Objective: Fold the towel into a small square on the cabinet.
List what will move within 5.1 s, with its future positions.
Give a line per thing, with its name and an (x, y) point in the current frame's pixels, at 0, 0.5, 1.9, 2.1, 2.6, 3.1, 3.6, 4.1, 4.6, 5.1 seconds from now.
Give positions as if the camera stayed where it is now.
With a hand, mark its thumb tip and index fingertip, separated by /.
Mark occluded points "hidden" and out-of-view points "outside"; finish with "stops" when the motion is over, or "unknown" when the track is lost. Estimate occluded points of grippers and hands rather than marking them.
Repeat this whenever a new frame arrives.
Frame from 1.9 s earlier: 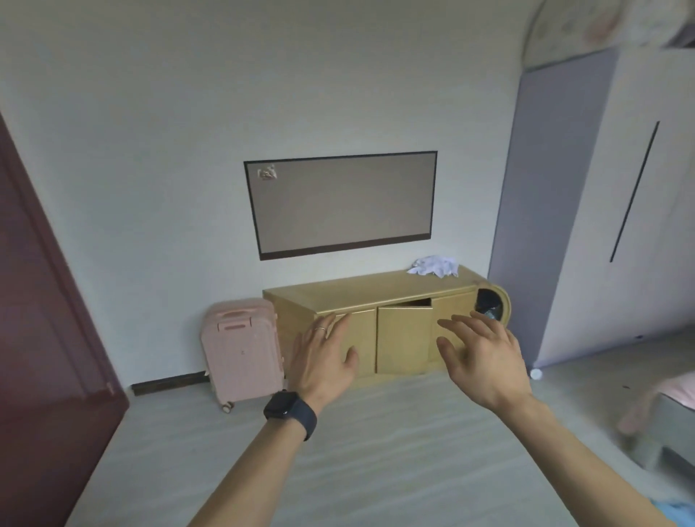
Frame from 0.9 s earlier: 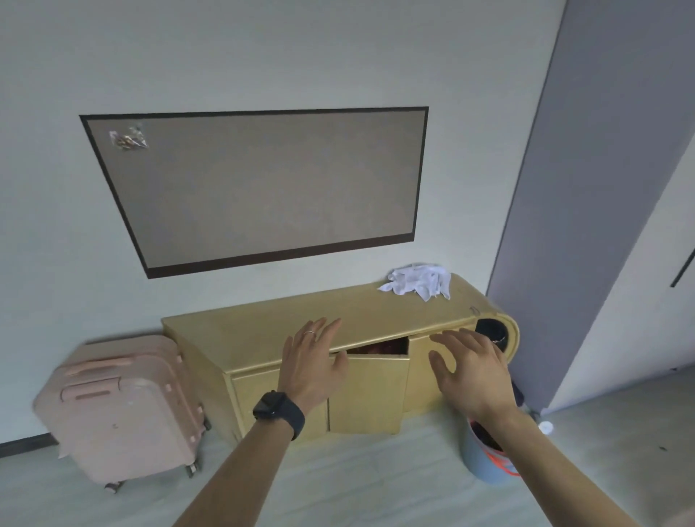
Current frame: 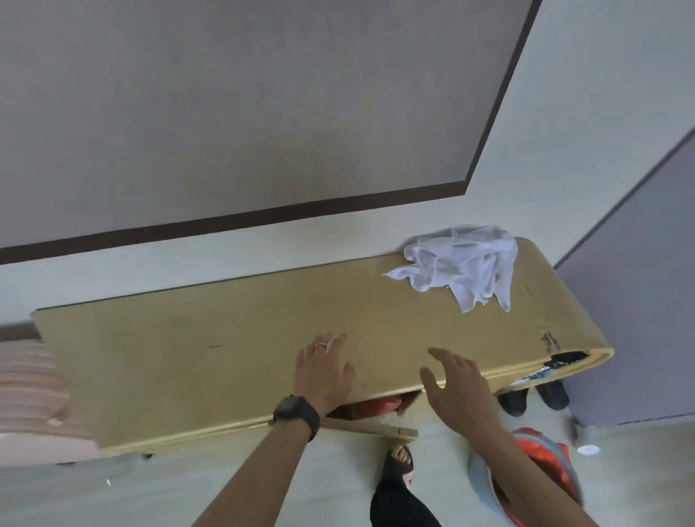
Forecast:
small white towel: hidden (436, 251) (357, 318) (327, 318) (318, 252) (324, 319) (332, 370) stops
left hand: (350, 361)/(345, 331) (369, 322)/(360, 301) (320, 306)/(320, 296) (294, 309)/(295, 317) (250, 240)/(257, 240) (283, 355)/(287, 361) (284, 380)/(290, 381) (286, 355)/(288, 354) stops
right hand: (426, 371)/(429, 351) (422, 276)/(432, 270) (381, 279)/(376, 280) (368, 280)/(361, 283) (370, 216)/(368, 218) (384, 330)/(382, 332) (382, 364)/(379, 365) (374, 333)/(373, 332) stops

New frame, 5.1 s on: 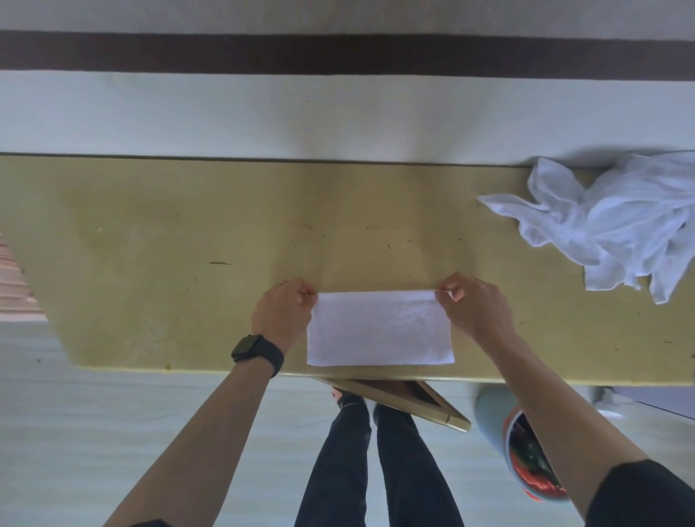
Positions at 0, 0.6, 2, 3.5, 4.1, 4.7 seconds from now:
small white towel: (379, 328) (382, 328) (376, 308) (379, 274) (380, 274) (389, 303)
left hand: (309, 295)/(314, 295) (351, 326)/(344, 298) (346, 372)/(359, 359) (353, 232)/(357, 232) (372, 272)/(370, 240) (362, 282)/(342, 283)
right hand: (444, 290)/(442, 292) (422, 321)/(423, 301) (410, 372)/(398, 359) (414, 246)/(412, 260) (394, 274)/(408, 245) (412, 284)/(446, 268)

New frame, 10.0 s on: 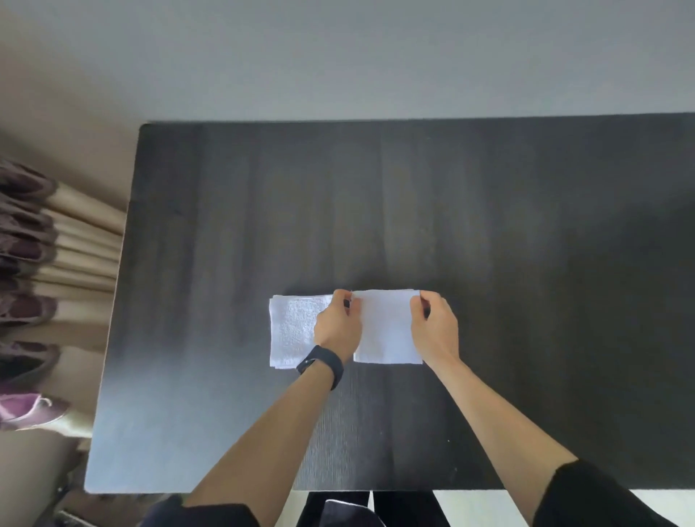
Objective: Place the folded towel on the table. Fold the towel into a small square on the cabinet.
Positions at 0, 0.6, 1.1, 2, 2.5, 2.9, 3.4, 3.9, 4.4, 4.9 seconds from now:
left hand: (354, 297)/(354, 300) (358, 304)/(351, 288) (373, 317)/(365, 287) outside unknown
right hand: (420, 299)/(415, 296) (418, 296)/(421, 288) (398, 314)/(402, 287) outside unknown

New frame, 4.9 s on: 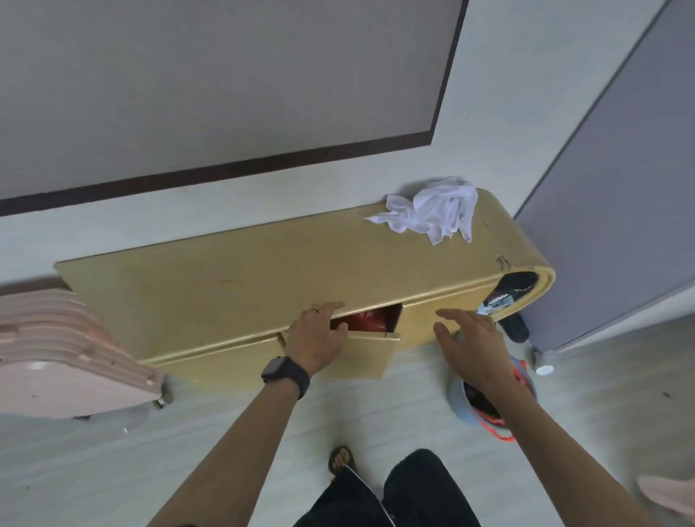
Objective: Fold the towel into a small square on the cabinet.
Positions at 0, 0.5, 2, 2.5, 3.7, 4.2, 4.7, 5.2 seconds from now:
small white towel: (399, 216) (399, 216) (368, 233) (351, 172) (351, 265) stops
left hand: (345, 324)/(344, 303) (369, 265)/(364, 251) (344, 215)/(342, 221) (302, 179)/(306, 163) (317, 260)/(316, 262) (312, 258)/(313, 259) (310, 258)/(311, 258) (307, 260)/(309, 262)
right hand: (438, 327)/(437, 313) (420, 249)/(422, 242) (398, 195)/(395, 197) (387, 151)/(385, 153) (379, 245)/(380, 247) stops

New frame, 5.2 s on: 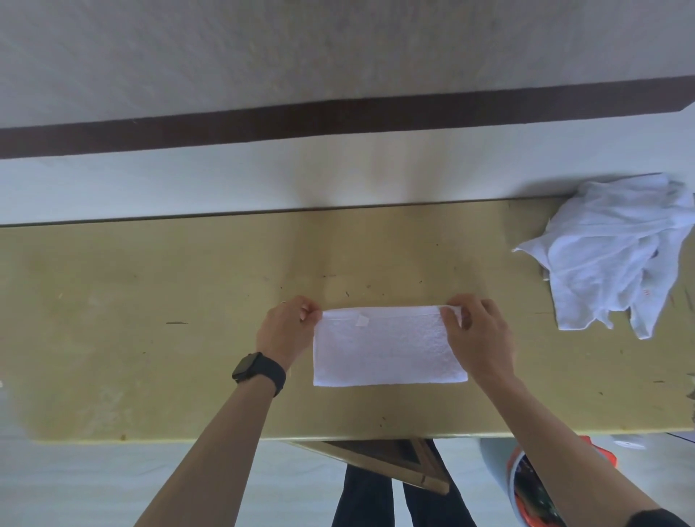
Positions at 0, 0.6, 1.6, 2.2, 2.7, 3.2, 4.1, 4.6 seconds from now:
small white towel: (388, 346) (382, 346) (387, 348) (373, 326) (373, 352) (374, 355) (375, 322) (380, 330)
left hand: (313, 311)/(317, 312) (315, 308)/(317, 309) (346, 343)/(331, 309) (364, 287)/(380, 250) (352, 439)/(354, 406) (345, 417)/(347, 414) (347, 282)/(352, 284) (349, 300)/(342, 301)
right hand: (449, 307)/(450, 304) (389, 311)/(387, 309) (424, 338)/(431, 303) (399, 402)/(407, 379) (412, 434)/(401, 415) (406, 423)/(401, 414) (409, 294)/(407, 298) (403, 292)/(407, 291)

